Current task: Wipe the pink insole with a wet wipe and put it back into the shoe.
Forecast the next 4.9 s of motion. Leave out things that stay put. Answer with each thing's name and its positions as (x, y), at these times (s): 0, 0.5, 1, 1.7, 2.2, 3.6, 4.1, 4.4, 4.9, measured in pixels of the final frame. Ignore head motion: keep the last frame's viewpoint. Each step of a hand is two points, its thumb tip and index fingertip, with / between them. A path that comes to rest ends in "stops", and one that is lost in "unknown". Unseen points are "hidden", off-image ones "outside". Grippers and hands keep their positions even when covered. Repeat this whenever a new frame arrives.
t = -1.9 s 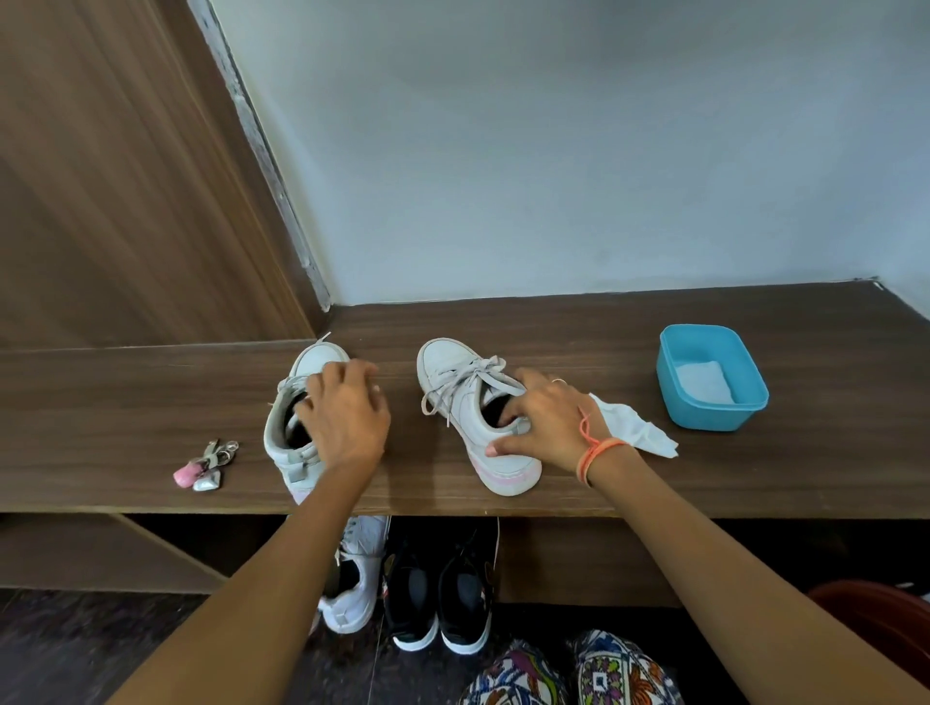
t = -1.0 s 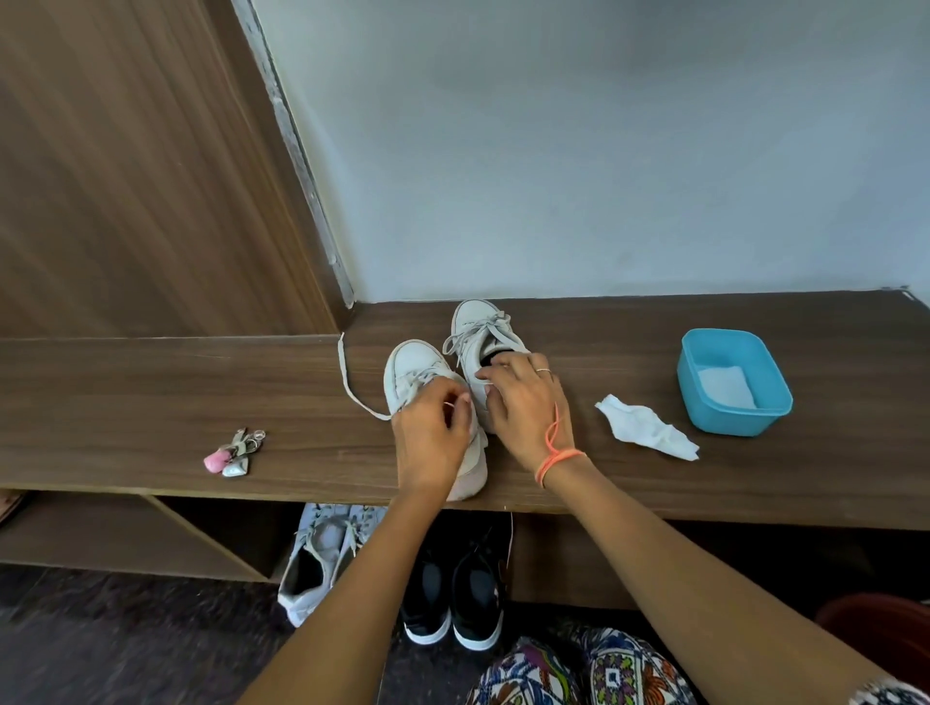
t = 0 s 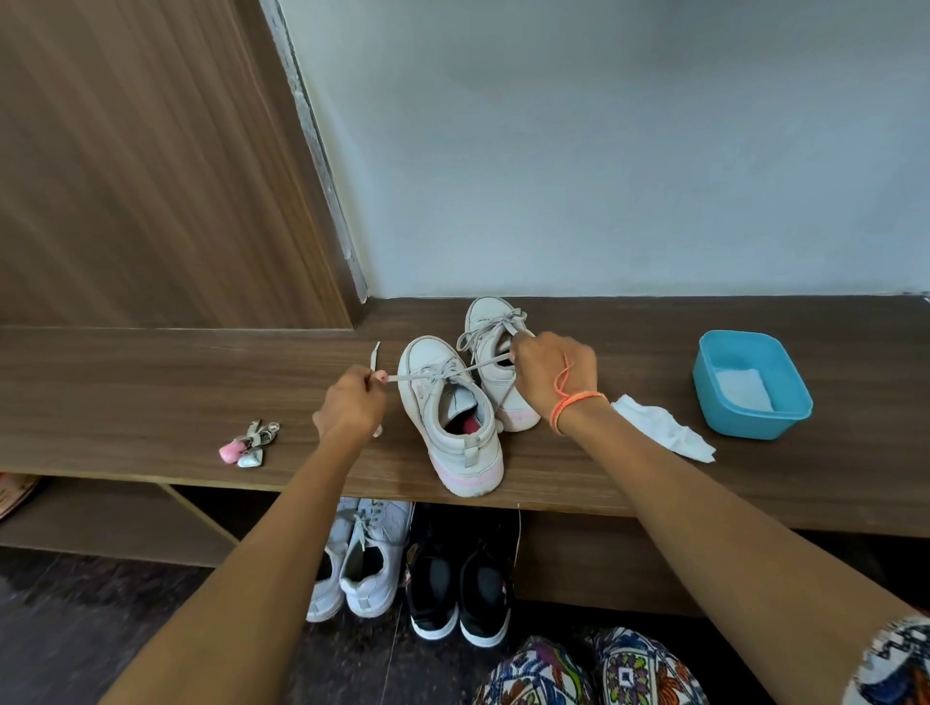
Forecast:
left hand: (375, 366)/(376, 380) (366, 320)/(372, 318) (399, 264)/(411, 247) (449, 326)/(451, 338) (421, 309)/(423, 336) (341, 377)/(337, 378) (318, 362)/(327, 363) (355, 304)/(365, 291) (409, 291)/(410, 305)
right hand: (531, 363)/(522, 360) (477, 304)/(476, 285) (414, 303)/(429, 329) (442, 283)/(443, 290) (449, 327)/(445, 319) (567, 332)/(566, 335) (561, 319)/(560, 318) (436, 314)/(452, 291) (435, 322)/(442, 358)

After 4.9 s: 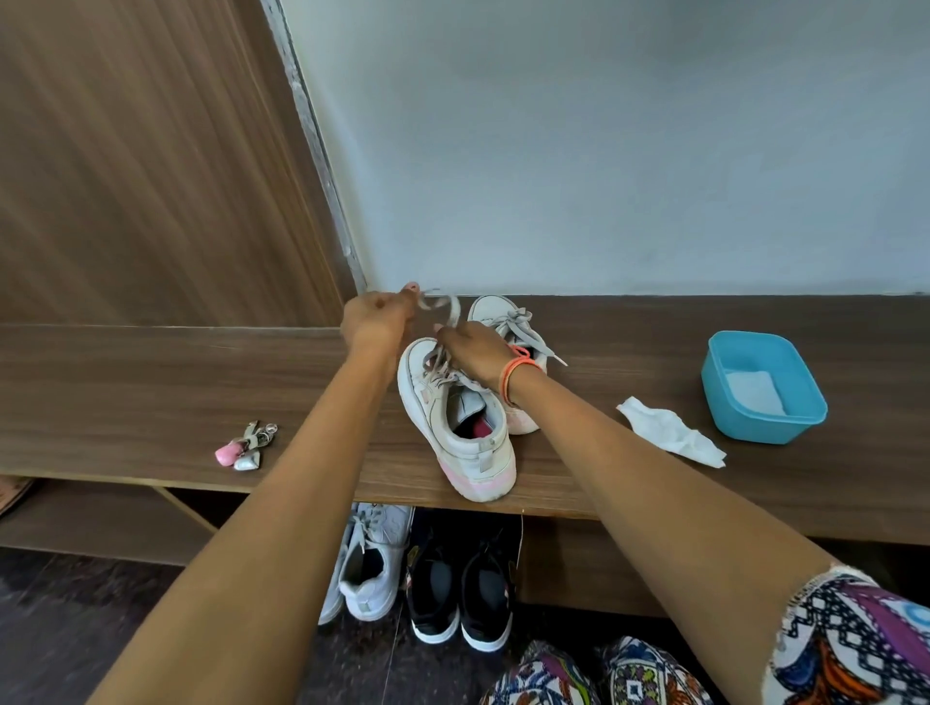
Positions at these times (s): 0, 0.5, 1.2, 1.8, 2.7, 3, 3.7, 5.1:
white sneaker with pink heel: (458, 422) (463, 426) (462, 425) (463, 426) (465, 425) (460, 422) (463, 422) (443, 406)
white sneaker with pink heel: (507, 353) (507, 353) (507, 353) (507, 353) (507, 353) (507, 353) (515, 368) (542, 428)
left hand: (411, 290)/(412, 305) (454, 358)/(462, 365) (446, 350)/(446, 369) (438, 345)/(449, 360) (443, 353)/(450, 368) (394, 349)/(405, 366) (427, 377)/(412, 360) (478, 441)/(465, 423)
right hand: (437, 322)/(444, 359) (441, 329)/(463, 341) (451, 349)/(441, 340) (464, 359)/(437, 343) (455, 347)/(438, 347) (487, 355)/(470, 351) (541, 380)/(505, 344) (527, 452)/(526, 433)

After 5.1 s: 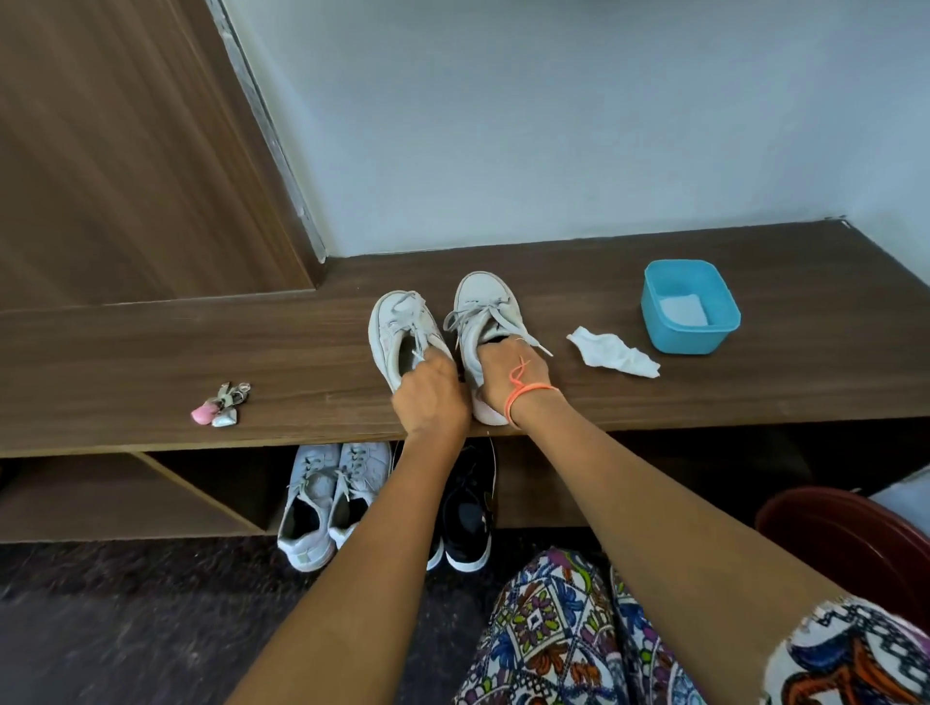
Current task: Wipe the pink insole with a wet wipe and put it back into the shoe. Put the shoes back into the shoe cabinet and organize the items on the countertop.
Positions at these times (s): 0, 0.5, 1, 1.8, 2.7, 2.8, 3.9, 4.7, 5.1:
white sneaker with pink heel: (407, 343) (423, 430) (445, 552) (518, 544) (521, 500) (518, 494) (532, 483) stops
white sneaker with pink heel: (488, 334) (511, 448) (544, 613) (582, 544) (564, 494) (565, 489) (582, 476) stops
blue plastic container of wipes: (689, 307) (689, 307) (689, 307) (689, 307) (689, 307) (689, 307) (685, 308) (702, 510) (678, 508)

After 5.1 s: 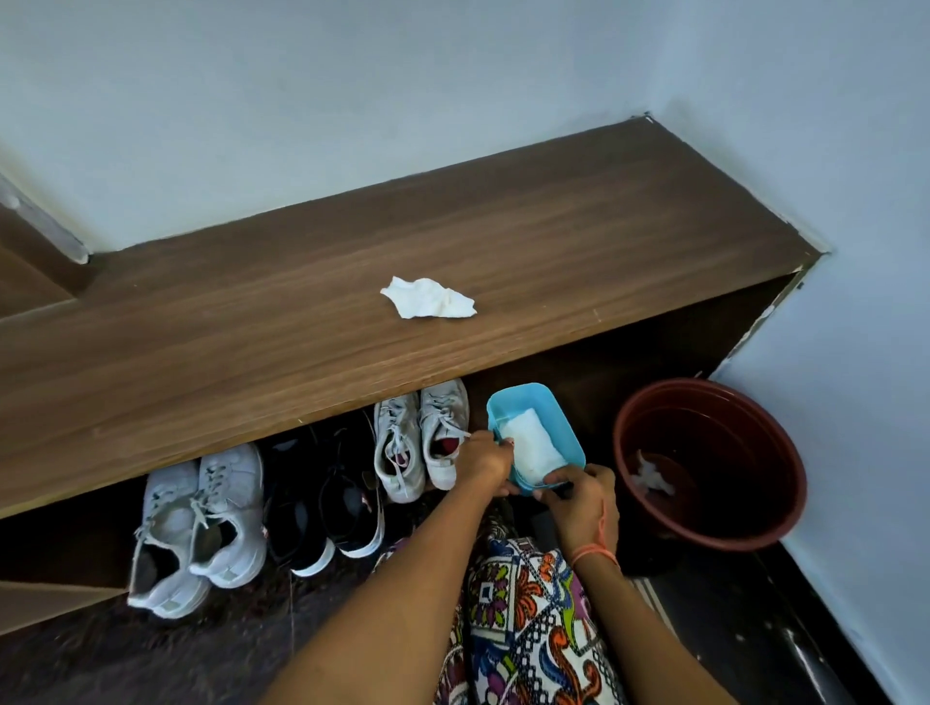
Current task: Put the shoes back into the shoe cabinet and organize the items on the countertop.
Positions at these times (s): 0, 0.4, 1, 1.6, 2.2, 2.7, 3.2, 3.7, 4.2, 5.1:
blue plastic container of wipes: (535, 438) (523, 423) (515, 409) (508, 413) stops
crumpled white wet wipe: (427, 299) (427, 299) (427, 299) (427, 299) (427, 299) (417, 320) (540, 386) (713, 409) (654, 471) (654, 471)
left hand: (505, 440)/(492, 441) (507, 450)/(492, 437) (533, 432)/(527, 436) (511, 431)/(506, 418) (466, 417)/(477, 408) (394, 353)/(395, 315) (536, 387)/(539, 394) (731, 422)/(689, 372) (636, 430)/(632, 393) (230, 371)/(236, 333)
right hand: (540, 493)/(547, 480) (527, 454)/(540, 456) (518, 417)/(526, 426) (530, 428)/(528, 412) (474, 331)/(449, 314) (439, 320)/(430, 311) (582, 391)/(568, 382) (765, 434)/(750, 414) (690, 442)/(673, 423) (321, 348)/(301, 317)

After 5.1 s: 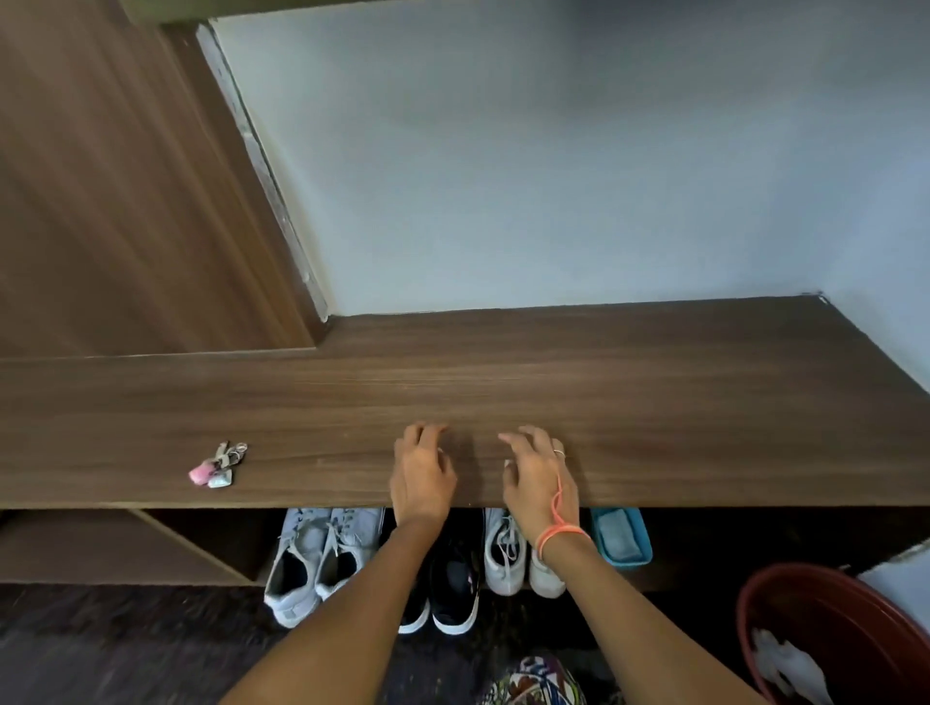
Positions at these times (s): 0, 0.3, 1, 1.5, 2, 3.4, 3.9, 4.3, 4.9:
key bunch with pink heart charm: (218, 467) (218, 467) (301, 430) (365, 288) (377, 148) outside outside outside outside
left hand: (435, 452)/(443, 421) (358, 431)/(351, 404) (308, 428)/(298, 430) (361, 292)/(376, 295) (366, 148)/(358, 139) outside outside outside outside
right hand: (513, 457)/(500, 425) (471, 423)/(460, 392) (411, 404)/(398, 393) (368, 287)/(362, 277) (392, 129)/(365, 114) outside outside outside outside

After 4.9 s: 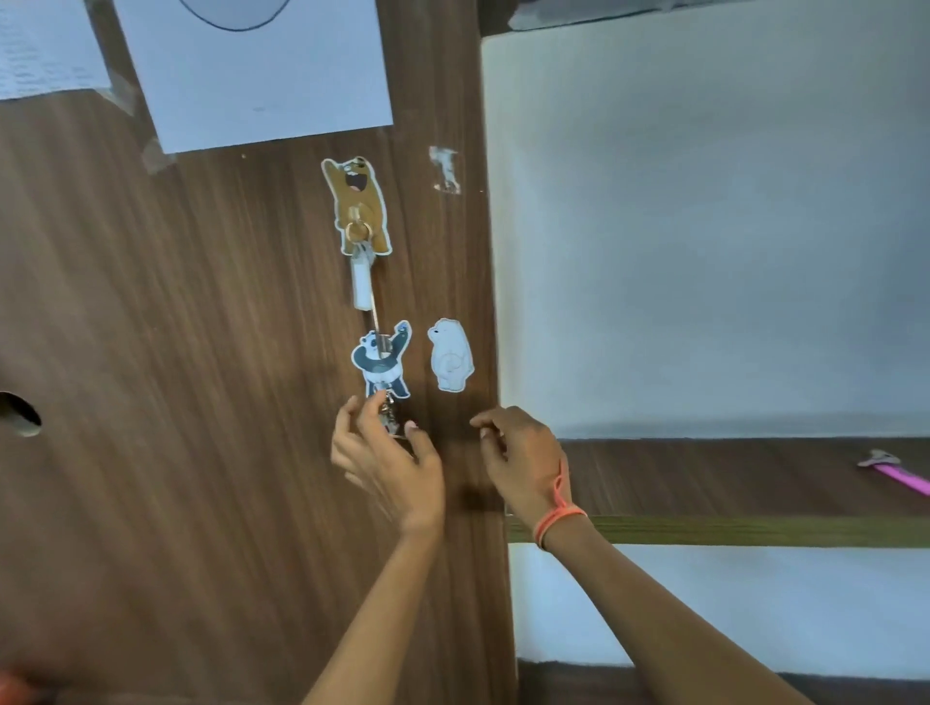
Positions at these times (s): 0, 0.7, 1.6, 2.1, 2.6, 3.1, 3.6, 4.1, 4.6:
key with pink tag: (895, 471) hidden (664, 418) (546, 414) (473, 399) (458, 381) (452, 397) stops
left hand: (421, 426)/(398, 394) (685, 467)/(703, 452) (656, 413)/(661, 410) (538, 391)/(544, 399) (459, 393)/(458, 384) (436, 362)/(440, 360) (443, 367)/(450, 368) (446, 355)/(424, 341) (443, 367)/(439, 361)
right hand: (498, 427)/(480, 417) (872, 462)/(869, 448) (671, 419)/(665, 414) (540, 400)/(538, 395) (481, 390)/(469, 379) (478, 365)/(460, 357) (462, 375)/(463, 363) (454, 369)/(455, 366) (468, 395)/(464, 376)

